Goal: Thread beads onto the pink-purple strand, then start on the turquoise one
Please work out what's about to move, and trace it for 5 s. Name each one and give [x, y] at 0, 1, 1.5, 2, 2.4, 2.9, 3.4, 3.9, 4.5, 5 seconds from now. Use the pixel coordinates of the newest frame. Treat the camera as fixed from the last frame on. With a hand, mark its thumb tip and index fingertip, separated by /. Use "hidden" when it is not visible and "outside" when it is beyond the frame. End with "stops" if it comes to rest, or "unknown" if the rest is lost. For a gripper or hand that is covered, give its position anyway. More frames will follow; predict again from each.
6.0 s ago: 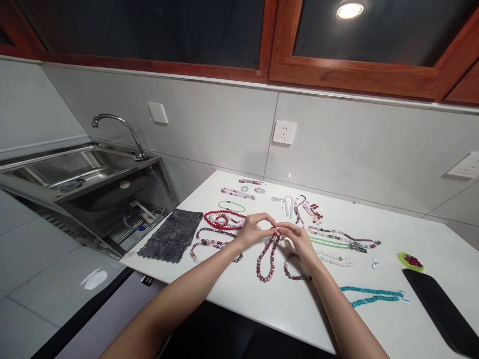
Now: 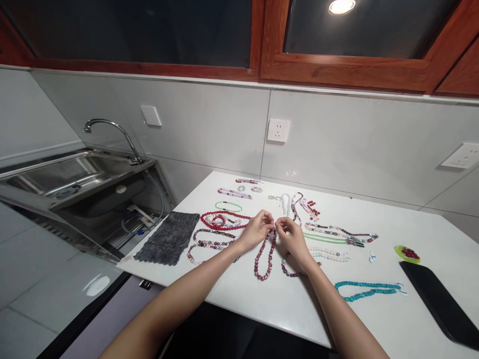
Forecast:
left hand: [274, 225]/[273, 222] [273, 221]/[267, 212] [273, 223]/[272, 215] [274, 224]/[274, 224] [275, 229]/[275, 229] [270, 236]/[272, 234] [272, 239]/[274, 236] [272, 240]/[274, 237] [273, 246]/[275, 242] [271, 247]/[274, 244]
right hand: [279, 225]/[277, 227] [274, 227]/[273, 229] [279, 225]/[276, 227] [278, 225]/[275, 227] [280, 227]/[277, 230] [282, 231]/[281, 236] stops

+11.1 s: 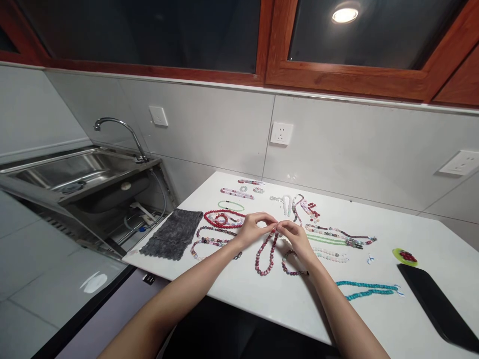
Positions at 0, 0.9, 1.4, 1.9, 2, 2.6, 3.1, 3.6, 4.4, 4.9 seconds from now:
left hand: [277, 225]/[278, 225] [273, 228]/[276, 230] [273, 236]/[272, 235] [272, 240]/[274, 238] [271, 242]/[275, 240] [273, 246]/[274, 243] [273, 230]/[274, 231] [273, 229]/[275, 226] [276, 227]/[274, 222] [280, 238]/[281, 227]

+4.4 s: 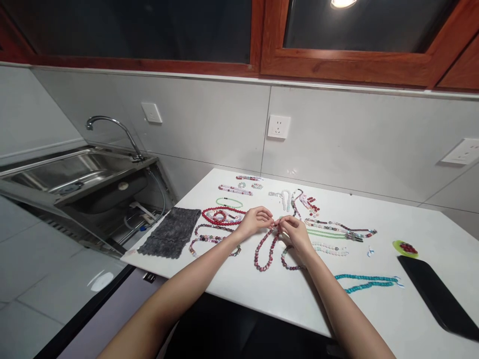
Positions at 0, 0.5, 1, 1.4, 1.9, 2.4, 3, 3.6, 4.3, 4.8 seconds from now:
left hand: [275, 223]/[272, 218] [279, 233]/[280, 222] [279, 229]/[279, 221] [280, 228]/[280, 222] [277, 224]/[278, 224] [275, 224]/[276, 224] [276, 224]/[277, 224] [277, 224]/[278, 223] [277, 225]/[279, 227] [275, 228]/[274, 226]

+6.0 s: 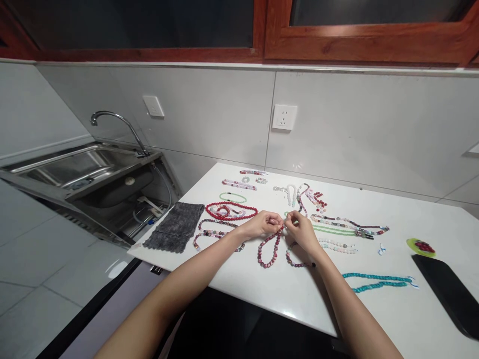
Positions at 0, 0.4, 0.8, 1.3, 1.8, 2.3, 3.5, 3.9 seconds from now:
left hand: [276, 233]/[281, 230] [276, 234]/[280, 231] [276, 234]/[280, 231] [278, 235]/[281, 231] [278, 219]/[279, 218] [283, 215]/[283, 216] [283, 220]/[283, 218] [284, 222]/[283, 220]

